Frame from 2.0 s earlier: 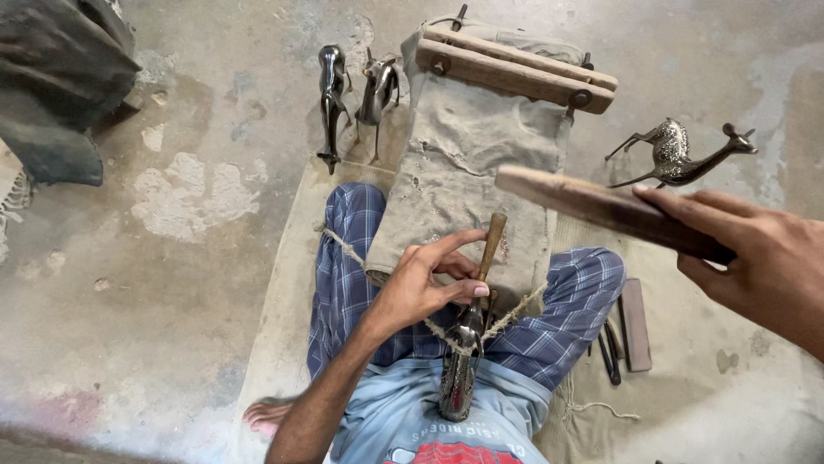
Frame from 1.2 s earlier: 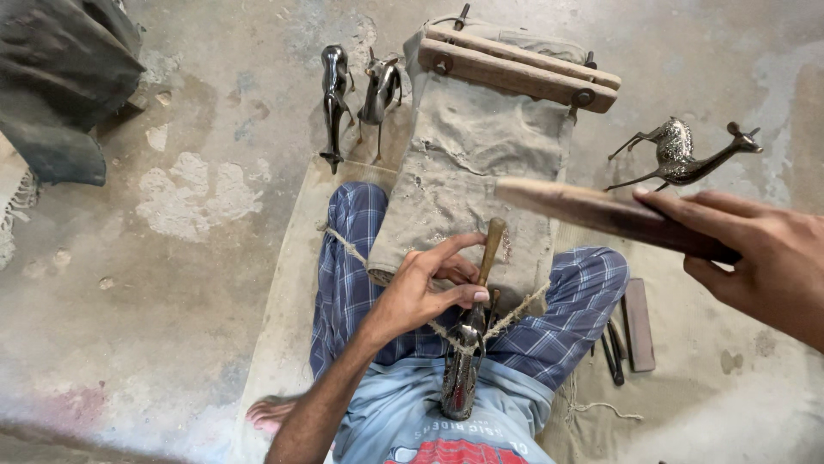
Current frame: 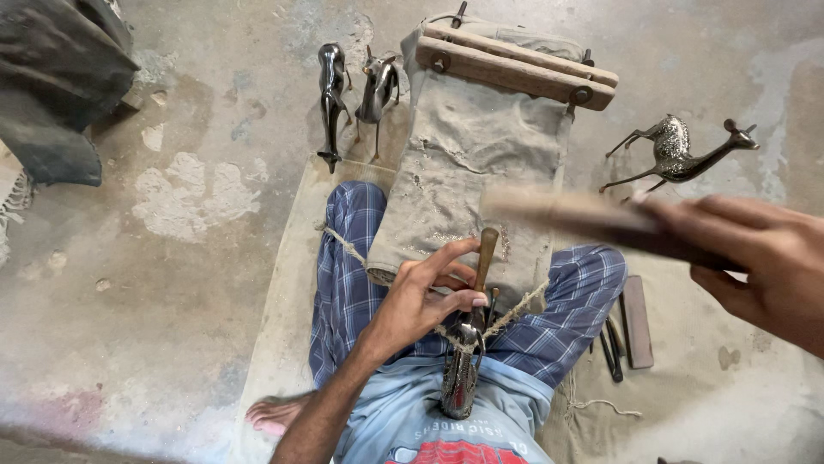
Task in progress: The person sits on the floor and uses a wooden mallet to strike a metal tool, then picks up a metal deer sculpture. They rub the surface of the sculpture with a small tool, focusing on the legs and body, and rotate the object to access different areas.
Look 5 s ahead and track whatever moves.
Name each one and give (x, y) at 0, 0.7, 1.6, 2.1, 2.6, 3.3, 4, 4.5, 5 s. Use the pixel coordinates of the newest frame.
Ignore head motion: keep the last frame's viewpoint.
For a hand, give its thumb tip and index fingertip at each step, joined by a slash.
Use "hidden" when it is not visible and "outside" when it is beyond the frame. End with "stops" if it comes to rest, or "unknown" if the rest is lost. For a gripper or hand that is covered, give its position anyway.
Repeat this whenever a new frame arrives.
wooden mallet stick: (633, 229) (628, 225) (631, 252) (632, 210) (618, 178) (618, 199) (608, 199) stops
wooden-handled chisel: (483, 271) (483, 274) (475, 276) (467, 252) (472, 253) (468, 255) (467, 259) stops
left hand: (481, 299)/(482, 241) (483, 304)/(481, 245) (479, 300)/(476, 252) (477, 274)/(460, 228) (481, 277)/(469, 228) (476, 279)/(463, 232) (475, 282)/(461, 235) (473, 284)/(461, 236) (478, 288)/(463, 239)
right hand: (693, 257)/(647, 190) (686, 252)/(632, 191) (705, 275)/(628, 216) (704, 244)/(650, 179) (683, 221)/(642, 147) (669, 216)/(616, 162) (656, 208)/(595, 166) stops

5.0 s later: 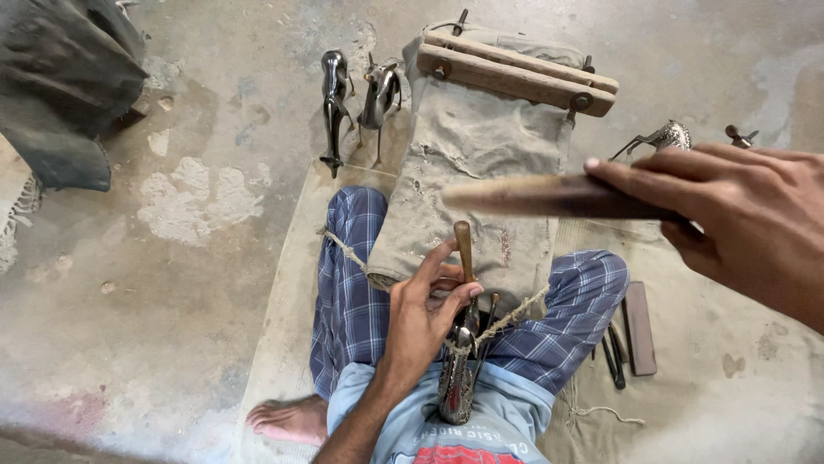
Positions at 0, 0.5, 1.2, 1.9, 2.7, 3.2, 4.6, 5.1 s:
wooden mallet stick: (605, 197) (597, 182) (607, 190) (601, 190) (600, 194) (619, 226) (590, 227) (602, 239)
wooden-handled chisel: (466, 263) (465, 261) (465, 258) (465, 261) (469, 271) (465, 273) (459, 283) (470, 285)
left hand: (476, 288)/(462, 240) (478, 288)/(458, 240) (476, 287)/(455, 238) (473, 293)/(454, 242) (476, 301)/(464, 249) (473, 301)/(462, 252) (474, 305)/(447, 254) (476, 312)/(462, 262)
right hand: (655, 207)/(597, 170) (649, 200)/(602, 159) (640, 205)/(588, 164) (646, 206)/(600, 162) (669, 233)/(613, 176) (698, 259)/(637, 204) (638, 238)/(586, 196) (666, 259)/(603, 205)

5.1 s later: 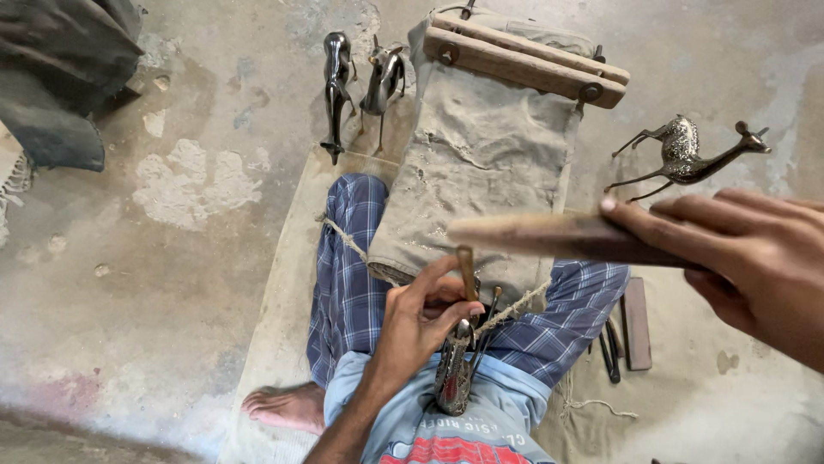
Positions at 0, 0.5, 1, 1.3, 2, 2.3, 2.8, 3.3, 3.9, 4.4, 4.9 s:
wooden mallet stick: (608, 240) (624, 236) (617, 247) (624, 242) (603, 230) (611, 255) (552, 378) (510, 361) stops
wooden-handled chisel: (469, 281) (470, 268) (476, 284) (478, 280) (471, 273) (470, 275) (406, 244) (419, 307) (454, 320) (429, 180) (373, 177)
speckled engraved metal deer: (455, 367) (455, 367) (455, 367) (455, 367) (455, 367) (455, 367) (455, 367) (457, 358) (481, 363) (544, 363) (711, 244)
thin beige rope: (458, 342) (458, 342) (458, 342) (458, 342) (458, 342) (458, 342) (458, 342) (453, 322) (483, 340) (451, 181) (449, 216)
left hand: (473, 309)/(460, 258) (466, 297)/(471, 244) (463, 302)/(485, 261) (466, 300)/(486, 254) (463, 301)/(477, 248) (461, 298)/(474, 250) (429, 275)/(409, 246) (436, 319)/(435, 310) (475, 356)/(479, 336) (454, 177)/(441, 172) (403, 185)/(392, 173)
right hand: (670, 260)/(608, 203) (698, 267)/(640, 204) (686, 278)/(633, 221) (688, 279)/(644, 212) (668, 253)/(610, 201) (679, 286)/(634, 239) (541, 384)/(564, 349) (433, 402)/(443, 350) (460, 404)/(477, 350) (563, 412)/(562, 348) (717, 235)/(696, 226)

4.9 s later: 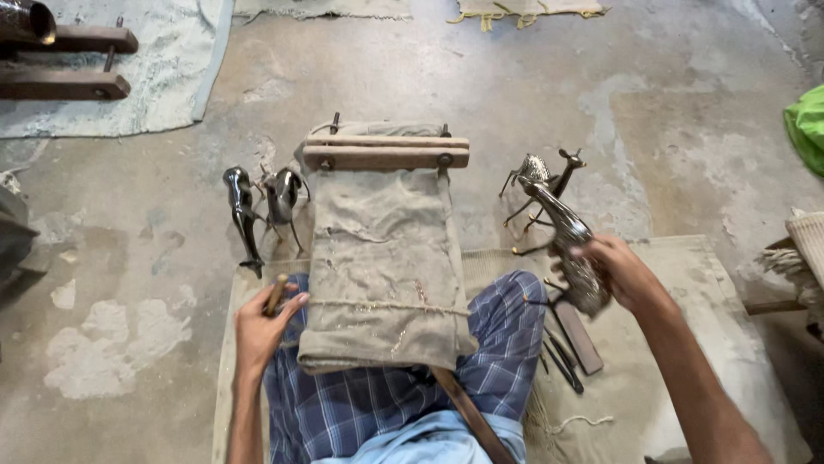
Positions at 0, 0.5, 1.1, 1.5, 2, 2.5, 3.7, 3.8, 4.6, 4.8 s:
wooden-handled chisel: (273, 300) (237, 306) (223, 252) (387, 292) (475, 288) hidden (434, 209) (435, 205) (423, 218) (421, 227)
speckled engraved metal deer: (577, 262) (505, 191) (505, 194) (496, 190) stops
smooth dark metal deer: (283, 196) (283, 196) (283, 196) (283, 196) (283, 196) (246, 192) (395, 206) (394, 202) (377, 206) (377, 209)
left hand: (303, 298)/(292, 289) (256, 298)/(253, 303) (232, 242)/(242, 248) (384, 291)/(378, 265) (272, 210)/(237, 186) (225, 182)/(243, 193) (440, 214)/(401, 203) (449, 216)/(405, 211) (352, 203)/(338, 155) (350, 175)/(310, 144)
right hand: (577, 253)/(563, 249) (492, 168)/(490, 177) (495, 173)/(504, 169) (382, 302)/(369, 256) (472, 298)/(465, 283) (533, 293)/(539, 281) (406, 233)/(406, 218) (405, 231)/(419, 217) (396, 231)/(401, 190) (394, 233)/(401, 193)

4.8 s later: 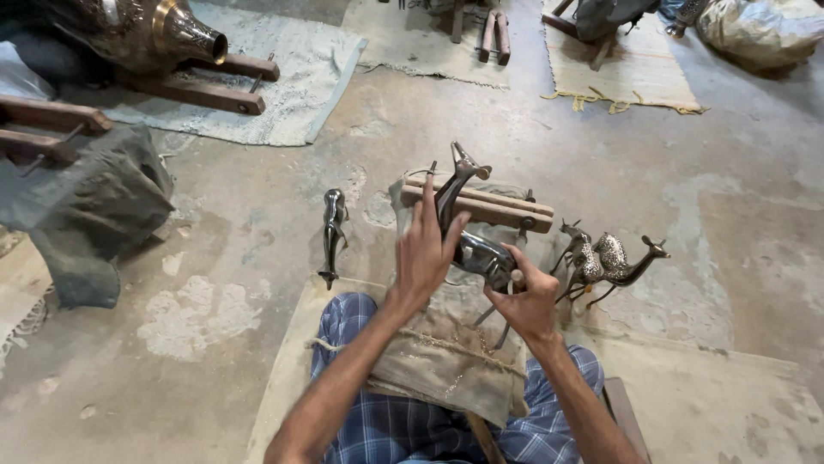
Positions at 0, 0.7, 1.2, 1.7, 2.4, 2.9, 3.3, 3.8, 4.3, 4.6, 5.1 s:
wooden-handled chisel: (516, 280) (512, 272) (509, 265) (510, 266) (601, 280) (557, 315) (538, 327) (531, 331) stops
smooth dark metal deer: (474, 254) (473, 268) (466, 274) (471, 282) (465, 302) (458, 326) (453, 330) (459, 332) stops
left hand: (466, 218)/(436, 187) (465, 302)/(465, 271) (402, 289)/(403, 284) (456, 352)/(465, 246) (440, 373)/(445, 279) (473, 421)/(445, 287) (464, 432)/(444, 293) (467, 439)/(450, 298) (473, 447)/(453, 299) (467, 440)/(454, 301) (472, 446)/(456, 300)
right hand: (488, 280)/(504, 244) (492, 267)/(493, 235) (491, 258)/(488, 232) (497, 258)/(482, 225) (572, 307)/(560, 286) (514, 347)/(505, 326) (503, 357)/(490, 344) (497, 362)/(481, 352) (496, 359)/(489, 349) (497, 364)/(488, 352) (501, 369)/(487, 358)

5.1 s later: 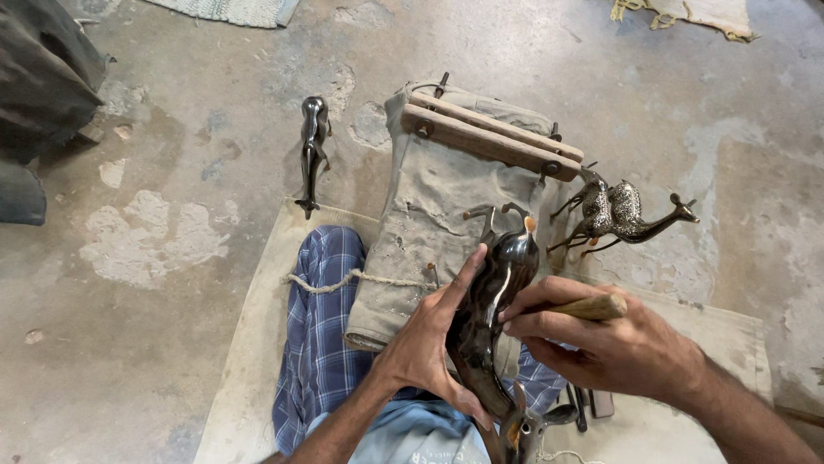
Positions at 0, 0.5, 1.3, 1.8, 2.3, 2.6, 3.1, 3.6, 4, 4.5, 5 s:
wooden-handled chisel: (566, 311) (572, 317) (566, 320) (559, 311) (550, 310) (551, 308) (556, 312) (562, 315) (558, 319) (720, 335) (616, 325)
smooth dark metal deer: (489, 304) (489, 305) (481, 297) (481, 298) (479, 299) (479, 299) (471, 294) (470, 294) (469, 293) (510, 290) (541, 287)
left hand: (484, 419)/(472, 252) (480, 422)/(471, 251) (467, 410)/(462, 247) (468, 410)/(460, 249) (467, 411)/(461, 249) (468, 413)/(457, 247) (452, 406)/(452, 245) (453, 406)/(452, 244) (450, 402)/(445, 243) (514, 404)/(493, 238) (537, 352)/(535, 245)
right hand: (525, 342)/(515, 332) (529, 340)/(518, 334) (514, 334)/(510, 331) (512, 333)/(505, 326) (506, 339)/(498, 324) (505, 337)/(499, 324) (504, 329)/(500, 323) (508, 328)/(508, 324) (510, 331)/(509, 327) (671, 328)/(680, 328) (583, 313)/(588, 301)

